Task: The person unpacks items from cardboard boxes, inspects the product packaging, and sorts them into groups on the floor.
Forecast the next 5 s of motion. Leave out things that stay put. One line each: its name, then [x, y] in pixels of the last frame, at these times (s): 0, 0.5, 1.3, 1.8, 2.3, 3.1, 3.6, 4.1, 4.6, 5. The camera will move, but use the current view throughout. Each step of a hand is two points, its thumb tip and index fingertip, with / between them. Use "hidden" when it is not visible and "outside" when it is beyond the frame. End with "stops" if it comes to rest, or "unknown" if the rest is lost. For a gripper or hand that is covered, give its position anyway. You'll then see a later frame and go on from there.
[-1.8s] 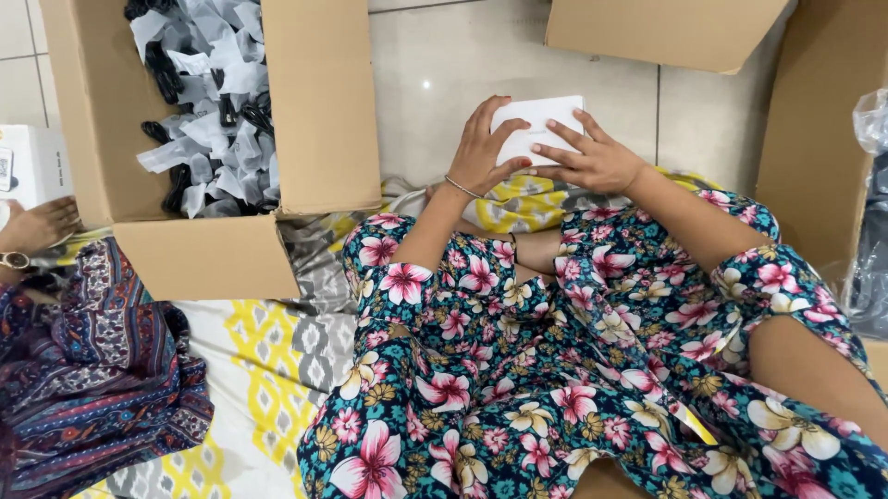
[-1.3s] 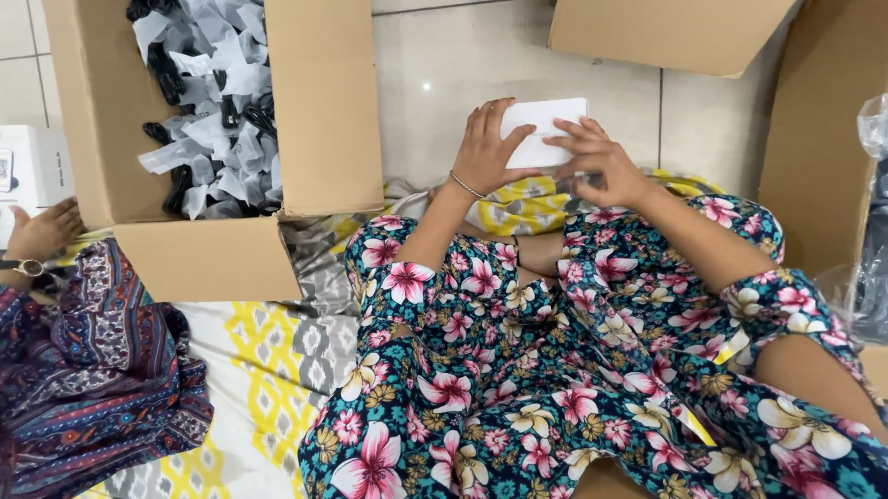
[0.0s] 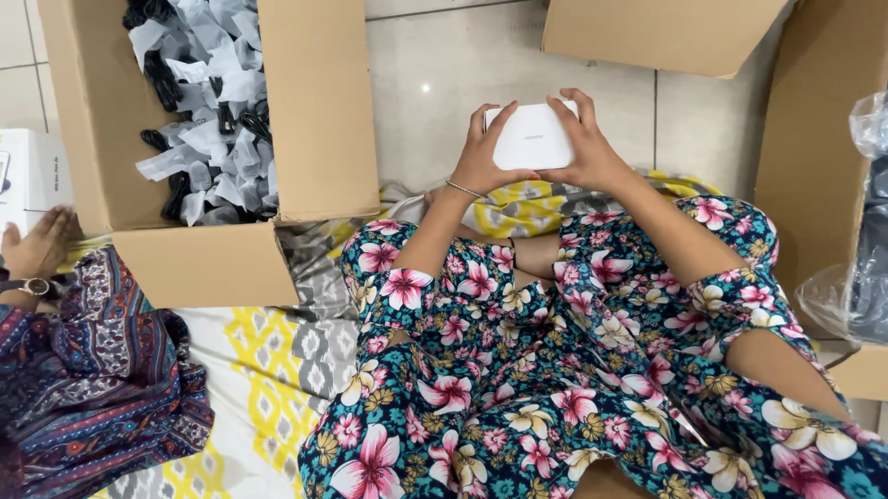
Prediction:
white JioVoiceBox product box: [531, 136] [532, 137] [548, 130] [849, 80] outside outside outside outside outside outside
left hand: [534, 179]/[514, 105] [533, 177]/[499, 98] [533, 133]/[525, 109] unknown
right hand: [539, 178]/[549, 98] [539, 174]/[557, 94] [571, 100]/[600, 73] unknown

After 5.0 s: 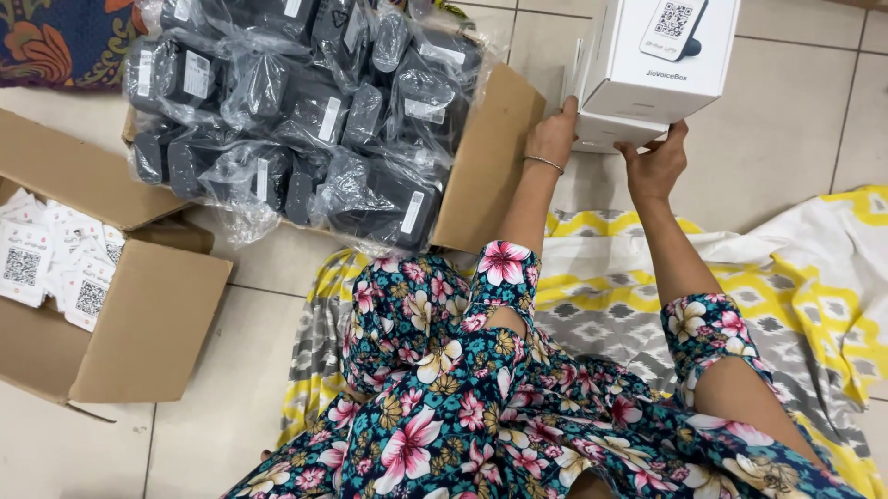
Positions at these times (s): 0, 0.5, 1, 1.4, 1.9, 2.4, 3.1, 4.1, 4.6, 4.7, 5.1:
white JioVoiceBox product box: [658, 55] [654, 51] [661, 47] [684, 46] [712, 41] [715, 51] [663, 55] [688, 69] [694, 72] [700, 71] [694, 82]
white JioVoiceBox product box: [619, 126] [617, 125] [621, 123] [633, 115] [656, 111] [662, 119] [627, 120] [642, 140] [649, 145] [651, 142] [643, 148]
left hand: [571, 131]/[567, 110] [584, 139]/[565, 109] [580, 141]/[566, 102] [597, 133]/[577, 96] [617, 127]/[599, 92] [624, 110]/[608, 87] [594, 147]/[570, 93] [602, 155]/[585, 110] [609, 161]/[593, 133] [608, 158]/[592, 135] [605, 159]/[585, 140]
right hand: [613, 145]/[669, 115] [599, 142]/[666, 112] [604, 140]/[665, 114] [618, 135]/[682, 115] [636, 132]/[699, 120] [707, 135]/[692, 124] [678, 127]/[656, 127] [627, 158]/[673, 153] [643, 170]/[687, 155] [641, 171]/[684, 154] [642, 164]/[673, 168]

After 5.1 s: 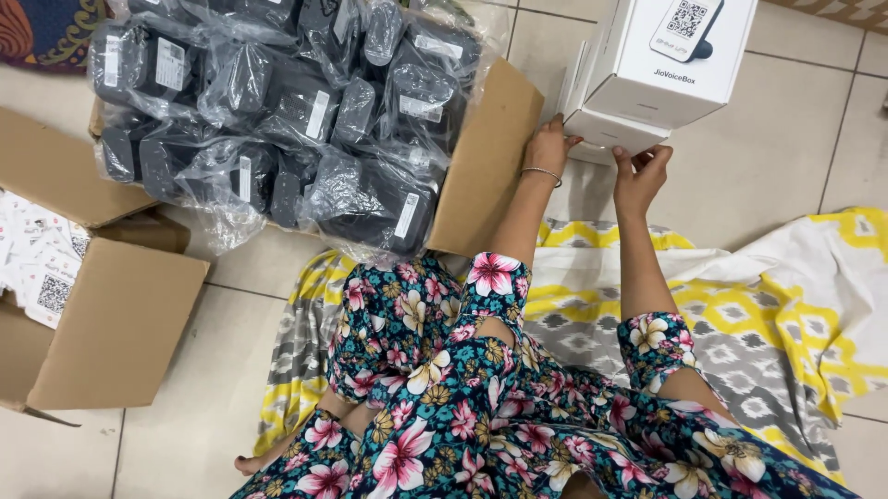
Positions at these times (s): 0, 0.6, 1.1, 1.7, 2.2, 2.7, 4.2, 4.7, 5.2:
white JioVoiceBox product box: [670, 58] [667, 77] [660, 75] [666, 75] [751, 142] hidden hidden hidden hidden
white JioVoiceBox product box: [617, 126] [618, 143] [614, 147] [616, 148] [682, 184] hidden hidden hidden hidden
white JioVoiceBox product box with inner tray: hidden hidden hidden hidden hidden outside outside outside [147, 290]
left hand: [580, 137]/[560, 116] [574, 155]/[567, 117] [566, 150]/[557, 145] [569, 154]/[562, 141] [592, 125]/[590, 119] [396, 111]/[393, 93] outside outside [170, 289]/[158, 282]
right hand: [617, 144]/[646, 149] [619, 163]/[675, 132] [619, 160]/[654, 142] [619, 165]/[656, 145] [724, 226]/[791, 207] [466, 70]/[478, 40] outside outside [184, 252]/[193, 232]

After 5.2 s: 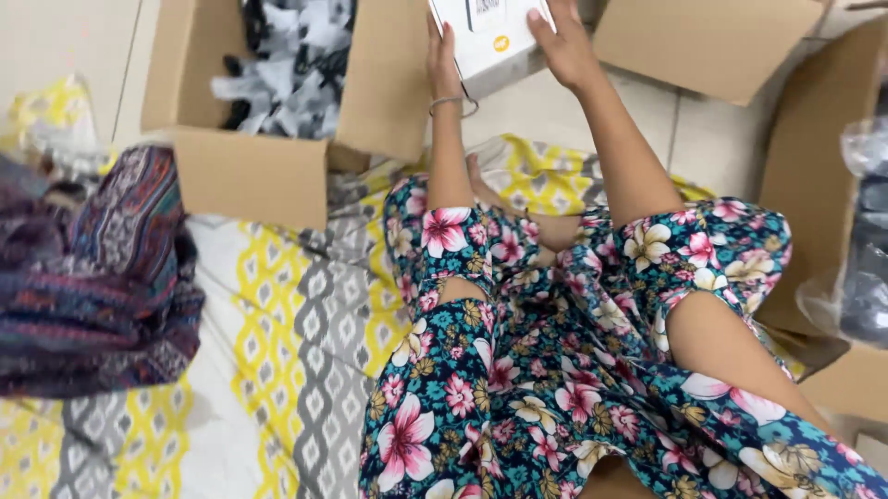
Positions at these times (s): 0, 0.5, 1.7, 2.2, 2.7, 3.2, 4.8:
white JioVoiceBox product box with inner tray: [493, 35] [570, 119] [558, 82] [551, 96] [556, 110] [561, 106] [585, 132]
left hand: [441, 38]/[427, 19] [547, 130]/[526, 99] [541, 131]/[526, 88] [528, 94]/[520, 77] [533, 158]/[526, 76] [540, 156]/[521, 81] [534, 155]/[552, 142]
right hand: [525, 28]/[533, 14] [598, 130]/[605, 119] [559, 152]/[565, 101] [567, 150]/[567, 90] [583, 147]/[575, 82] [601, 83]/[600, 93] unknown

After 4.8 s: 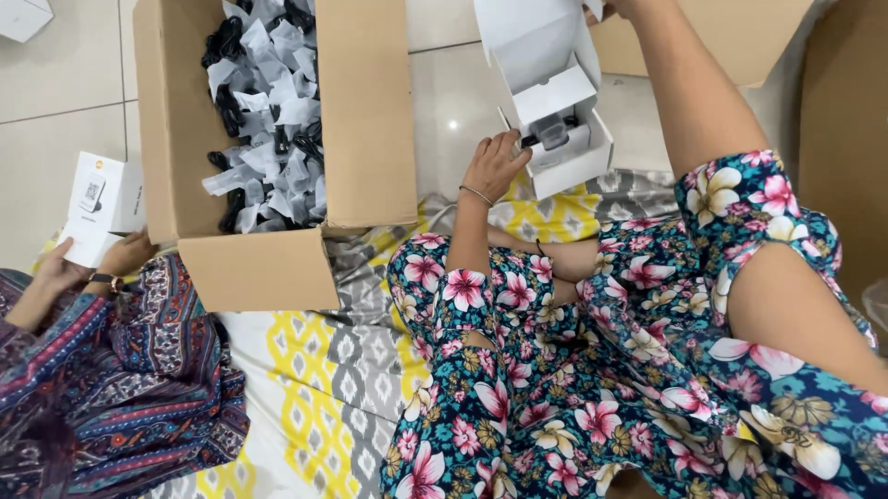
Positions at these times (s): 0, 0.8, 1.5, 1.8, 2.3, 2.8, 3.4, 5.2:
white JioVoiceBox product box with inner tray: [561, 139] [516, 156] [520, 155] [520, 159] [520, 162] [522, 158] [519, 160] [590, 191]
left hand: [512, 161]/[529, 147] [497, 141]/[483, 123] [470, 131]/[469, 119] [479, 127]/[483, 115] [486, 145]/[495, 121] [494, 133]/[482, 125] [501, 143]/[480, 129] [812, 147]/[853, 112]

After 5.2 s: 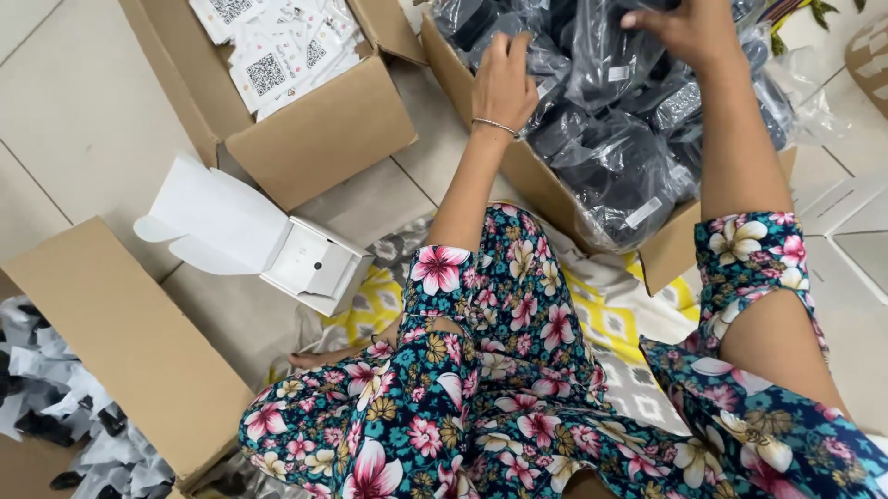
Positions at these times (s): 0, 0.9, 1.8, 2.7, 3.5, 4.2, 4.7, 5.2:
white JioVoiceBox product box with inner tray: [314, 265] [314, 265] [314, 265] [314, 265] [321, 235] [304, 239] [302, 237] [296, 240]
plastic-wrapped black speaker with QR code card: [610, 53] [442, 146] [436, 171] [449, 183] [371, 212] [361, 213] [353, 216] [352, 217]
left hand: [524, 77]/[525, 39] [432, 161]/[416, 137] [403, 154]/[401, 153] [432, 191]/[416, 179] [342, 211]/[335, 228] [373, 245]/[323, 229] [372, 244]/[322, 222] [380, 256]/[316, 228]
right hand: [629, 21]/outside [474, 144]/[440, 102] [444, 137]/[445, 140] [469, 173]/[456, 162] [355, 186]/[366, 168] [373, 190]/[357, 173] [400, 221]/[358, 199] [397, 207]/[374, 199]

